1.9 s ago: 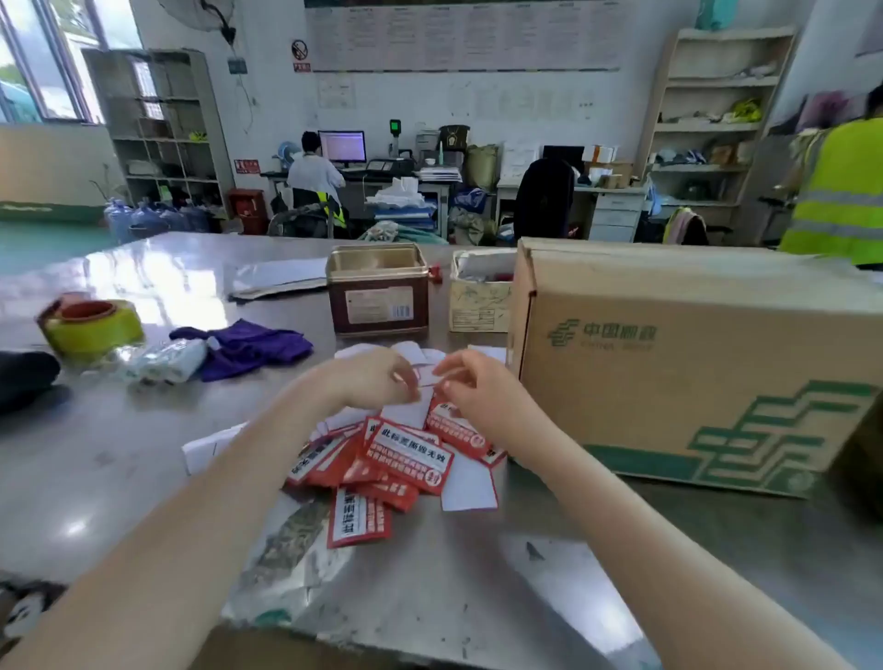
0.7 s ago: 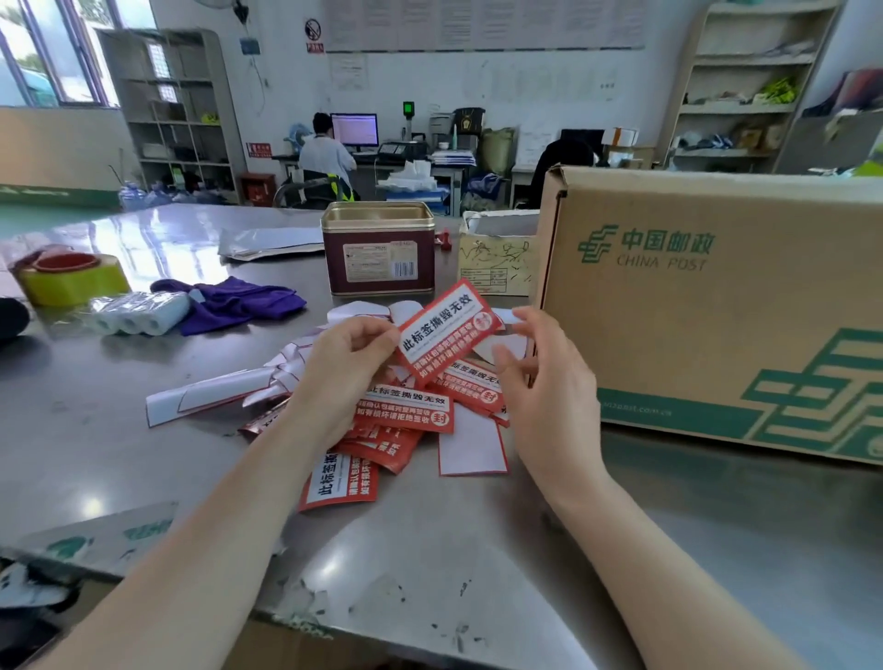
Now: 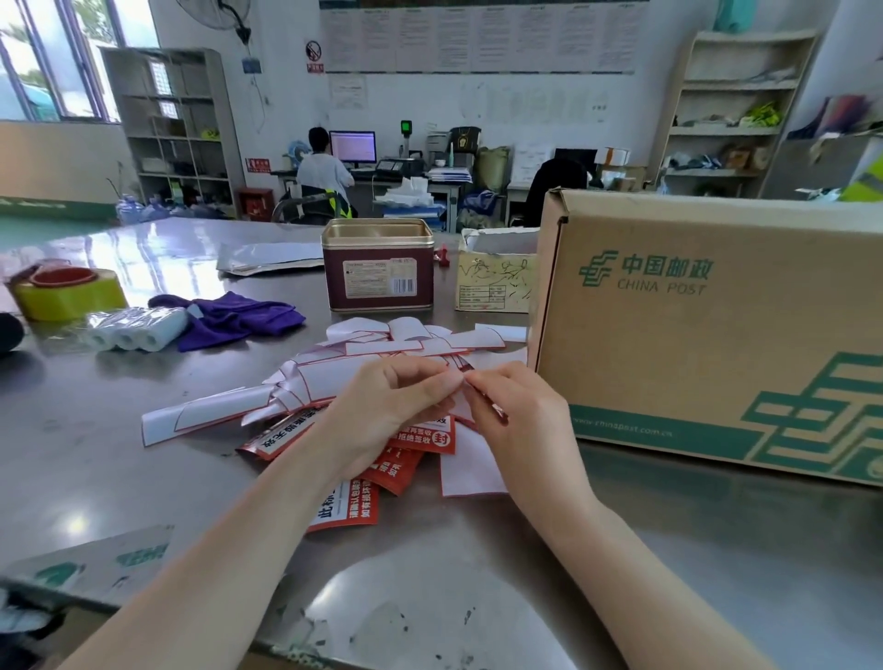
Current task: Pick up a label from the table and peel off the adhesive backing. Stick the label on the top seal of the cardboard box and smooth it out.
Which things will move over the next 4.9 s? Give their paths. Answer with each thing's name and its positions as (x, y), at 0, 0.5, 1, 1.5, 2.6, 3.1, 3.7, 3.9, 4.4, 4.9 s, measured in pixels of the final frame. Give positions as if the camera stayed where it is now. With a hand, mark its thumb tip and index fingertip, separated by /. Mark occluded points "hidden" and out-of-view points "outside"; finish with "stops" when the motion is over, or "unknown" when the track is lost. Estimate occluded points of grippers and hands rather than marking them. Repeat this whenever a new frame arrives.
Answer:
red and white seal label: (470, 378) (463, 387) (461, 382) (471, 371) (456, 357) (460, 354) (517, 248) (586, 124) (574, 176) (570, 206)
white label backing paper: hidden hidden hidden hidden (404, 348) (380, 349) (482, 306) stops
left hand: (463, 380)/(476, 384) (456, 382)/(469, 383) (453, 378)/(462, 379) (458, 387)/(469, 392) (356, 341)/(390, 336) (375, 348)/(354, 314) (492, 191)/(489, 194) (553, 74)/(573, 68) (550, 148)/(527, 169) (543, 185)/(501, 208)
right hand: (467, 387)/(459, 378) (473, 388)/(462, 375) (469, 381)/(459, 380) (481, 372)/(473, 377) (488, 335)/(467, 349) (482, 364)/(478, 328) (538, 230)/(570, 173) (635, 72)/(627, 58) (612, 134)/(633, 129) (617, 164)/(625, 153)

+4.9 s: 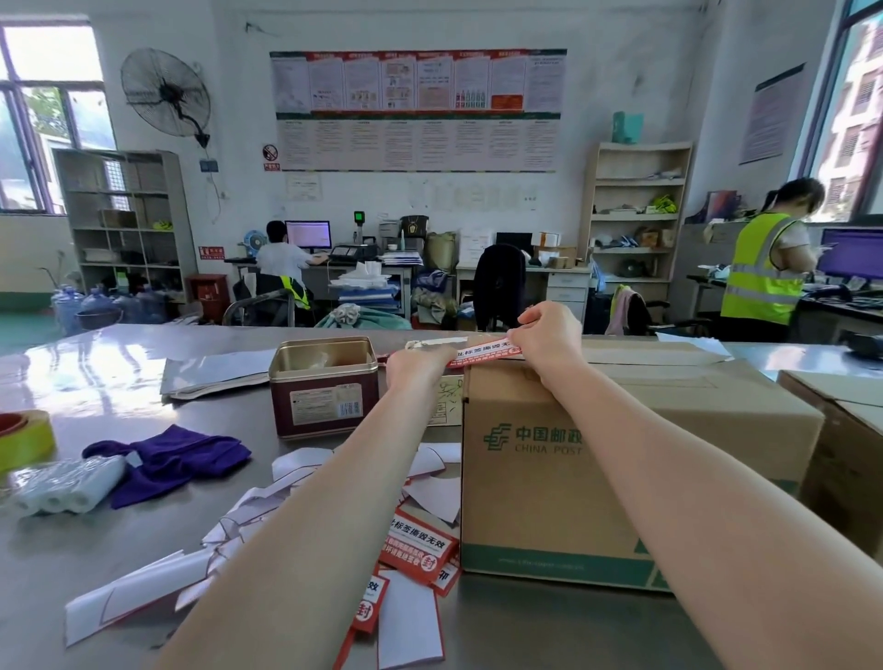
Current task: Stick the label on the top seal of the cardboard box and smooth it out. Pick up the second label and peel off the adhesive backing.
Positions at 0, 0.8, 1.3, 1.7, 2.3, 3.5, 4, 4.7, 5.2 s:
red and white seal label: (486, 352) (488, 355) (492, 355) (518, 363) (509, 359) (496, 363) stops
red and white seal label: (417, 544) (417, 544) (417, 544) (417, 544) (417, 544) (417, 544) (413, 542) (418, 542) (414, 511)
left hand: (458, 347)/(427, 359) (458, 346)/(429, 360) (452, 346)/(450, 334) (530, 343)/(525, 347) (458, 334)/(502, 361) (400, 557)/(397, 513) (390, 547)/(392, 518) (383, 556)/(389, 516) (369, 515)/(362, 490)
right hand: (516, 328)/(523, 316) (525, 334)/(526, 320) (528, 339)/(523, 328) (552, 329)/(538, 339) (545, 325)/(522, 315) (434, 566)/(429, 546) (426, 571)/(424, 549) (436, 544)/(453, 563) (436, 530)/(440, 532)

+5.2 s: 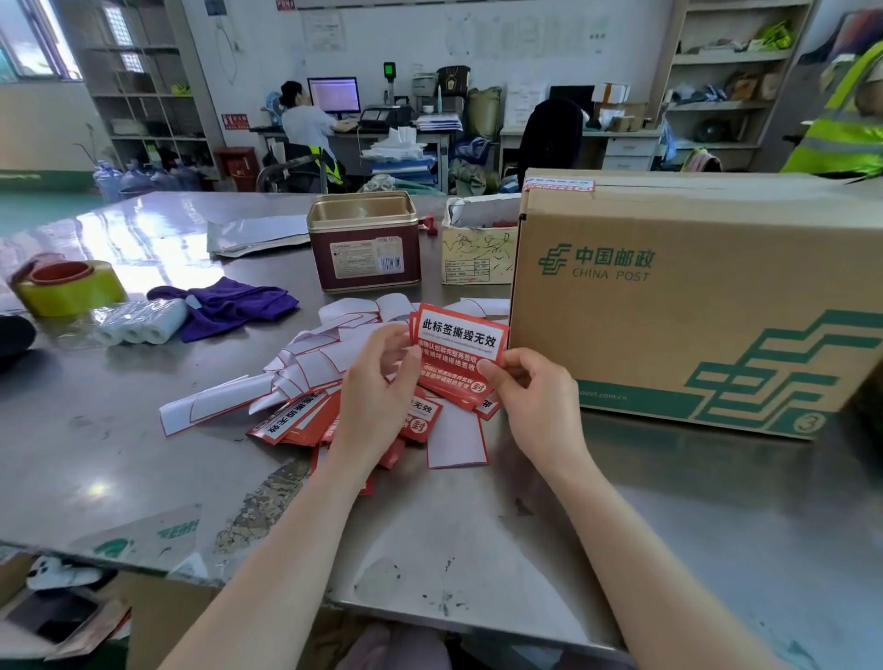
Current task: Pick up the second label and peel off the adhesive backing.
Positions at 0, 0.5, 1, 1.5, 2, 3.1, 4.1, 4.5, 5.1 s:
red and white seal label: (459, 348) (485, 331) (469, 369) (496, 372) (478, 331) (473, 352) (464, 373) (471, 362) (508, 371)
white label backing paper: hidden hidden hidden hidden hidden hidden hidden (407, 349) (354, 334)
left hand: (417, 343)/(408, 323) (419, 368)/(403, 342) (425, 351)/(427, 326) (455, 380)/(465, 386) (437, 356)/(449, 358) (449, 373)/(462, 368) (436, 365)/(452, 366) (384, 336)/(392, 346) (341, 360)/(320, 361)
right hand: (483, 359)/(486, 363) (518, 349)/(511, 363) (512, 349)/(501, 357) (544, 338)/(539, 325) (450, 389)/(452, 357) (462, 383)/(457, 365) (484, 365)/(476, 376) (503, 358)/(494, 377) (538, 331)/(529, 362)

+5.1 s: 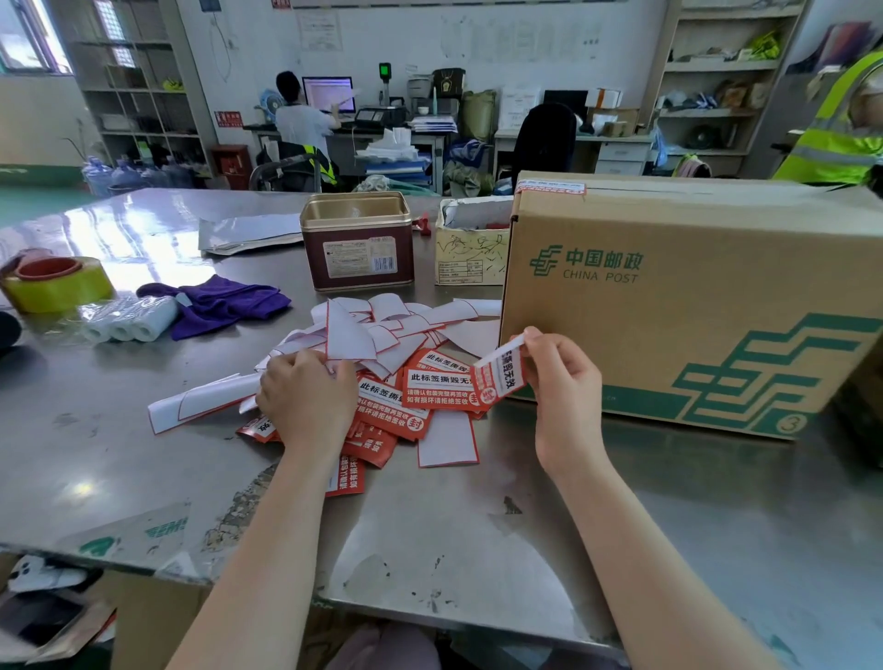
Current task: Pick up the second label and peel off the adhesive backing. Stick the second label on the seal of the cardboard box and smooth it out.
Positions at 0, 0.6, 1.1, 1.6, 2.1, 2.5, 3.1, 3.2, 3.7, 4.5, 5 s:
red and white seal label: (499, 370) (460, 363) (460, 349) (592, 163) (630, 153) (624, 176) (620, 182) (619, 183) (629, 182) (621, 183) (616, 185)
left hand: (332, 359)/(312, 360) (465, 378)/(458, 370) (414, 329)/(416, 331) (531, 146)/(519, 181) (552, 188)/(555, 192) (565, 182)/(580, 177) (567, 184)/(573, 191) (570, 183)/(572, 196) (636, 189)/(592, 187) (704, 200)/(680, 194) (596, 200)/(574, 209)
right hand: (529, 332)/(520, 361) (474, 352)/(482, 371) (499, 340)/(491, 351) (651, 119)/(635, 159) (673, 137)/(674, 169) (662, 151)/(657, 181) (656, 163)/(657, 185) (656, 164)/(658, 183) (653, 168)/(662, 186) (735, 152)/(701, 161) (658, 203)/(620, 216)

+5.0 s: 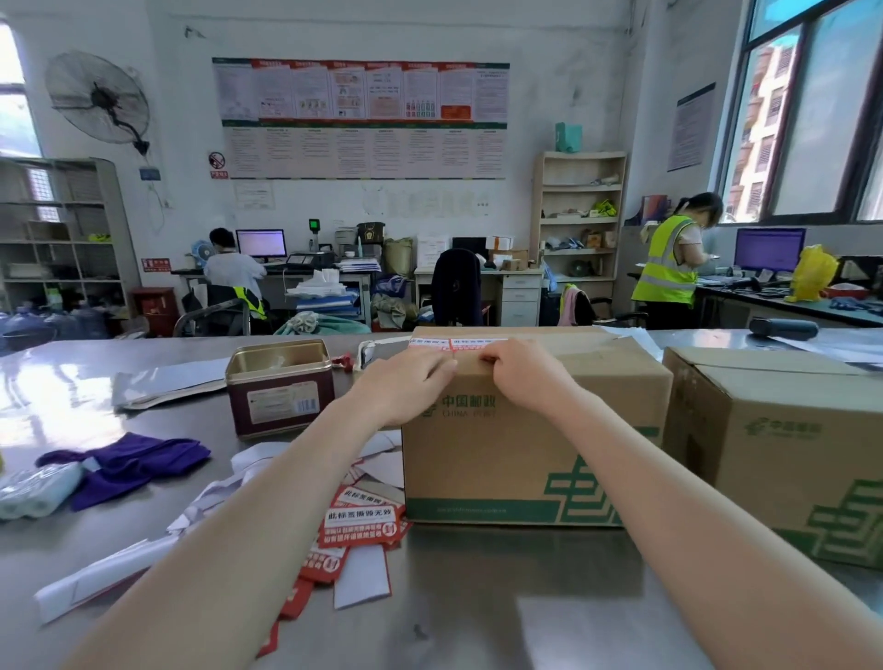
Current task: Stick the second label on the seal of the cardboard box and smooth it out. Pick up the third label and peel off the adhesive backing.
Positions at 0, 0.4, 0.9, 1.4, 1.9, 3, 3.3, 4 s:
red and white seal label: (360, 525) (360, 525) (365, 519) (380, 513) (389, 511) (366, 530) (366, 531) (369, 523)
left hand: (455, 361)/(448, 363) (356, 472)/(362, 447) (344, 517)/(352, 499) (337, 514)/(350, 474) (345, 517)/(355, 515) (360, 530)/(367, 506) (360, 531)/(366, 509) (363, 536)/(366, 517)
right hand: (500, 359)/(480, 367) (416, 469)/(395, 453) (390, 506)/(382, 499) (402, 504)/(412, 491) (422, 487)/(415, 471) (359, 538)/(364, 530) (362, 535)/(364, 529) (376, 520)/(382, 510)

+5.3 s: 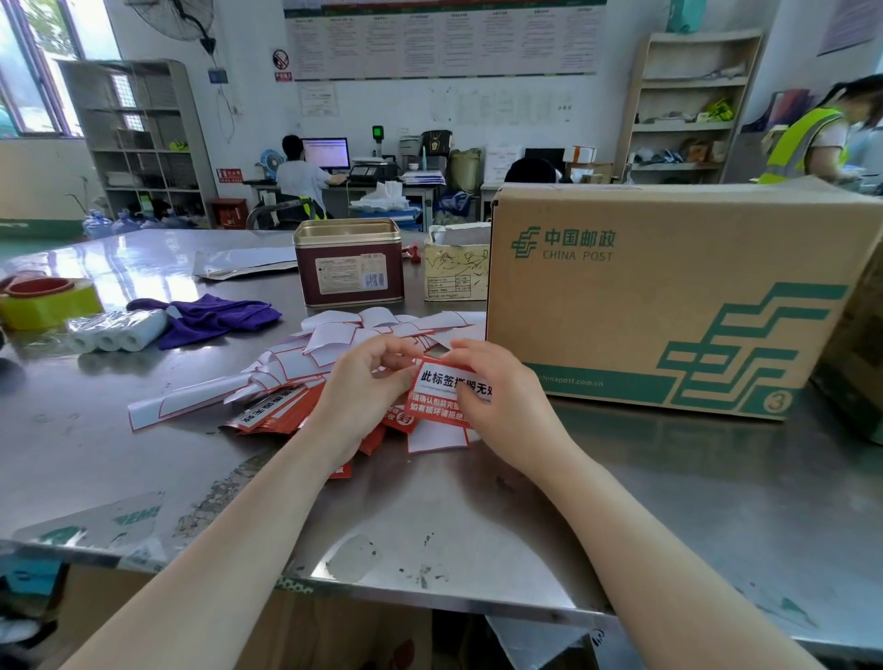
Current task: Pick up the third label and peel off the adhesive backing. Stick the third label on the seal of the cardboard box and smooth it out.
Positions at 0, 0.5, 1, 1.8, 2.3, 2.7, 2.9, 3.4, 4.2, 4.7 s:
red and white seal label: (448, 391) (445, 385) (452, 380) (447, 373) (442, 362) (441, 353) (462, 340) (564, 124) (668, 168) (668, 180)
white label backing paper: hidden (415, 377) (401, 363) (382, 359) hidden hidden hidden hidden hidden hidden
left hand: (420, 364)/(426, 351) (395, 358)/(401, 336) (358, 348)/(377, 340) (369, 345)/(332, 309) (406, 336)/(410, 334) (438, 358)/(420, 322) (437, 325)/(414, 297) (512, 100)/(505, 106) (608, 173)/(629, 184) (607, 176)/(622, 195)
right hand: (459, 378)/(441, 350) (467, 387)/(439, 376) (465, 382)/(436, 343) (481, 374)/(452, 331) (480, 348)/(488, 310) (475, 342)/(471, 351) (504, 324)/(497, 343) (629, 72)/(613, 127) (715, 145)/(713, 171) (714, 163)/(711, 188)

